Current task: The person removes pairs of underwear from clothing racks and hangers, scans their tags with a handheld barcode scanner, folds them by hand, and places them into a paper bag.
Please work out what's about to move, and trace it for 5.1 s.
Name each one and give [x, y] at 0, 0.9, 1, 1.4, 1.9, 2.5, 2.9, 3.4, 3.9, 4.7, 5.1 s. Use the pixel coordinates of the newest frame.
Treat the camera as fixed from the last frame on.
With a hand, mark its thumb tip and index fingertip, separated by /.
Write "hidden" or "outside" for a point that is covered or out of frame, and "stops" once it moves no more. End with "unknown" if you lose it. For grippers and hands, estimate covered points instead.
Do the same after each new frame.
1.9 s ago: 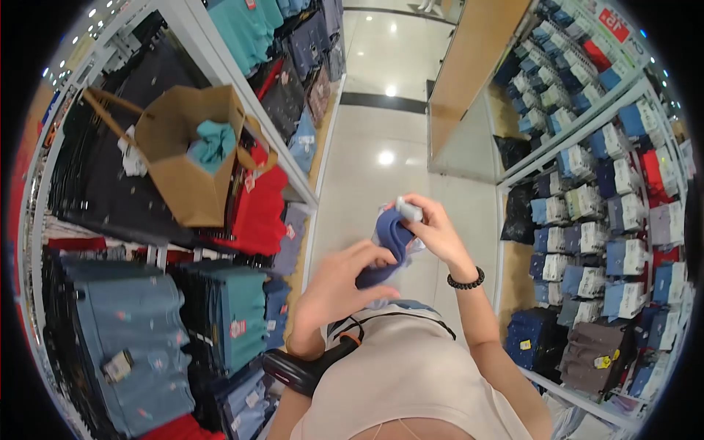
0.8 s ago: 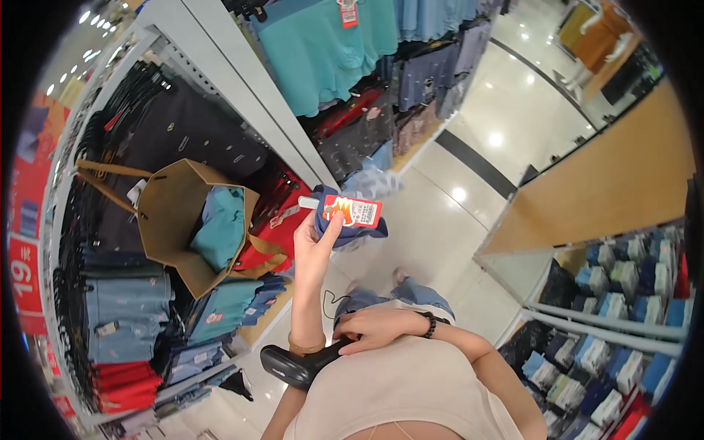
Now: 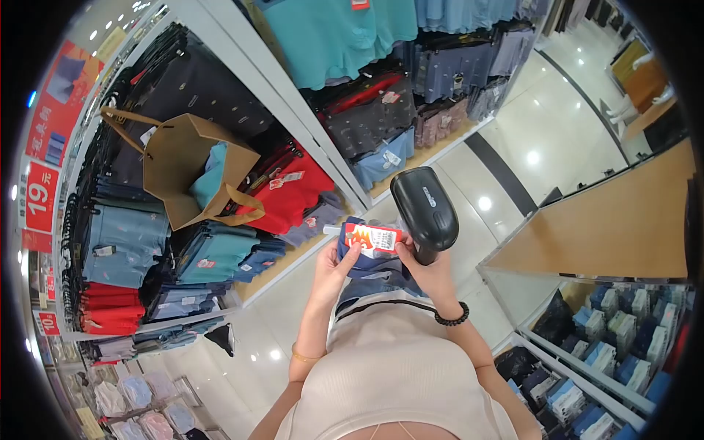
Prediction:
grey patterned underwear with navy waistband: [368, 253] [392, 250] [386, 247] [369, 241] [414, 192] [410, 241] [416, 223] [433, 200] [427, 241] [412, 234] [409, 213]
black handheld barcode scanner: [425, 211] [458, 225] [444, 250] [427, 256] [304, 321] [311, 334] stops
left hand: [360, 242]/[365, 238] [387, 237]/[377, 238] [382, 236]/[370, 235] [382, 238]/[375, 231] [364, 157]/[388, 151] [413, 227]/[427, 206] [401, 197]/[412, 177] [414, 194]/[420, 186] [417, 212]/[417, 192] [405, 198]/[406, 180] [421, 214]/[417, 185]
right hand: [398, 247]/[402, 237] [436, 260]/[442, 244] [435, 286]/[438, 261] [427, 288]/[432, 264] [331, 334]/[324, 312] [418, 236]/[428, 226] [420, 211]/[426, 214] [446, 200]/[447, 199] [448, 216]/[447, 201] [427, 230]/[434, 205] [418, 237]/[438, 187]

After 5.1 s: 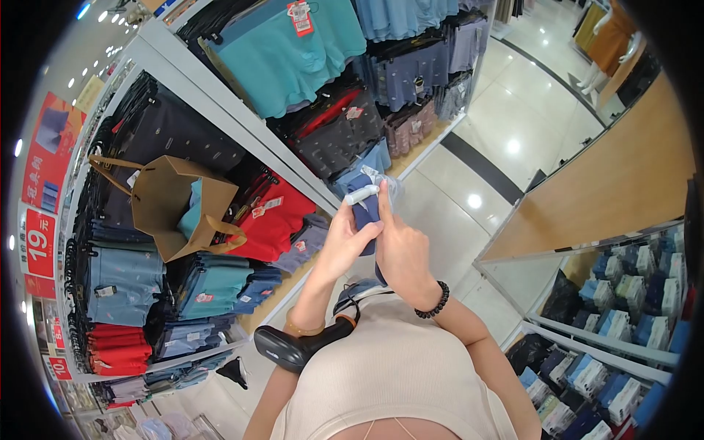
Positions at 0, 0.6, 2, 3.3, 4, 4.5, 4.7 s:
grey patterned underwear with navy waistband: [368, 214] [373, 229] [423, 217] [174, 201] [171, 227] [181, 222] [181, 222]
left hand: [377, 213]/[373, 187] [362, 204]/[378, 196] [381, 234]/[369, 180] [193, 261]/[177, 251] [176, 272]/[174, 269] [181, 271]/[177, 266] [181, 272]/[176, 263]
right hand: [384, 237]/[392, 185] [382, 197]/[392, 180] [416, 228]/[416, 191] [153, 210]/[155, 194] [172, 223]/[162, 224] [189, 229]/[190, 228] [185, 262]/[178, 264]

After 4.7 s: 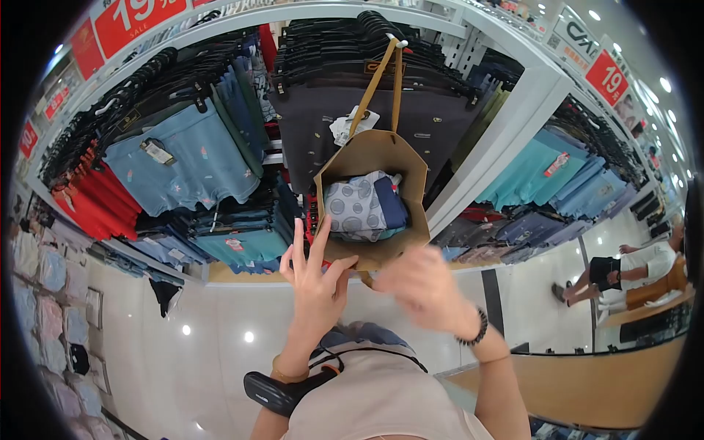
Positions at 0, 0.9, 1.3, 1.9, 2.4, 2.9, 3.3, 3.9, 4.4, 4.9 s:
black handheld barcode scanner: [277, 393] [326, 356] [281, 328] [206, 371] [152, 348] [140, 340] [118, 355] [94, 318] [100, 293] [98, 323]
left hand: [341, 271]/[354, 264] [322, 374]/[318, 365] [259, 382]/[261, 375] [196, 394]/[194, 390] [118, 340]/[120, 342] [104, 333]/[104, 331] [86, 351]/[86, 350] [69, 323]/[66, 314] [86, 331]/[89, 328] [87, 339]/[90, 337]
right hand: [399, 292]/[392, 289] [334, 396]/[320, 382] [246, 375]/[249, 369] [166, 401]/[166, 391] [113, 333]/[115, 328] [134, 321]/[137, 319] [117, 342]/[120, 343] [66, 318]/[67, 312] [70, 299]/[72, 292] [66, 323]/[70, 320]

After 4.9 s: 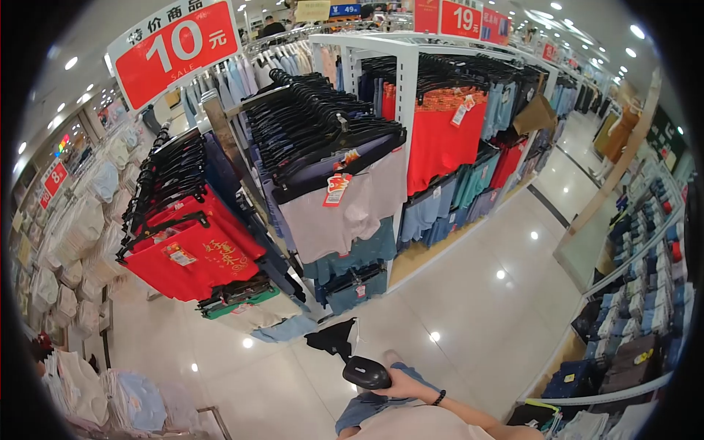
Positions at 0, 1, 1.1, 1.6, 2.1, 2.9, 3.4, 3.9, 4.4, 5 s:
black handheld barcode scanner: [366, 373] [445, 360] [450, 358] [464, 355] [476, 355] [461, 366] [378, 438] outside [281, 419] [274, 388]
left hand: [365, 413]/[362, 410] [402, 419]/[396, 419] [405, 422]/[400, 418] [422, 419]/[420, 404] [427, 403]/[418, 404] [480, 404]/[470, 401] outside outside [337, 425]/[336, 424] [291, 429]/[297, 425]
right hand: [371, 392]/[371, 381] [452, 378]/[447, 366] [457, 377]/[451, 364] [470, 374]/[466, 362] [481, 372]/[478, 361] [459, 389]/[459, 388] outside outside [292, 436]/[280, 415] [263, 421]/[260, 407]

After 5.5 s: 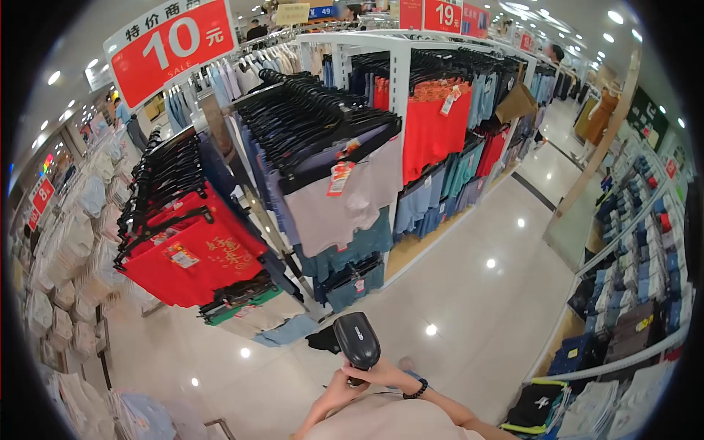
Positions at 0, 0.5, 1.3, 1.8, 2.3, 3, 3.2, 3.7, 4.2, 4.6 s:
black handheld barcode scanner: [356, 342] [518, 293] [462, 204] [460, 171] [507, 154] [516, 141] [510, 122] [506, 113] [540, 132] [555, 134]
left hand: [370, 385]/[367, 373] [488, 349]/[479, 353] [451, 228]/[454, 220] [459, 194]/[448, 178] [447, 133]/[442, 136] [463, 131]/[458, 132] [456, 119]/[454, 122] [461, 122]/[457, 123] [520, 128]/[512, 123] [543, 132]/[537, 127]
right hand: [346, 374]/[345, 364] [517, 317]/[508, 319] [443, 213]/[445, 209] [452, 173]/[453, 170] [501, 160]/[502, 159] [510, 144]/[509, 144] [505, 125]/[504, 126] [509, 118]/[504, 113] [545, 136]/[542, 135] [556, 137]/[555, 136]

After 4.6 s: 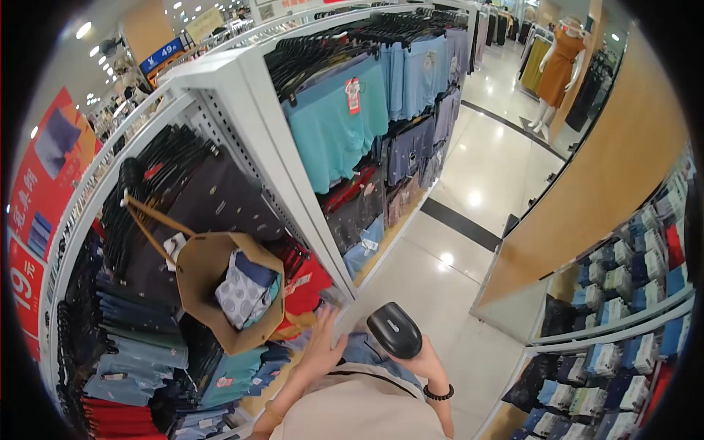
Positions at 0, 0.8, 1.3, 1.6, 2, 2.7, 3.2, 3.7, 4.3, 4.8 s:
black handheld barcode scanner: [394, 331] [462, 181] [416, 127] [390, 121] [384, 136] [422, 138] [425, 139] [426, 112] [451, 120] [478, 133]
left hand: [346, 336]/[333, 310] [378, 191]/[374, 179] [348, 174]/[341, 176] [342, 169]/[334, 174] [365, 171]/[355, 180] [364, 181]/[354, 194] [385, 158]/[371, 164] [378, 168]/[377, 172] [421, 141]/[419, 145] [405, 134]/[396, 138]
right hand: [388, 354]/[391, 339] [446, 192]/[451, 191] [407, 141]/[405, 137] [394, 133]/[380, 114] [393, 150]/[384, 136] [428, 153]/[416, 140] [433, 157]/[419, 140] [433, 119]/[422, 112] [449, 124]/[446, 123] [476, 137]/[475, 136]

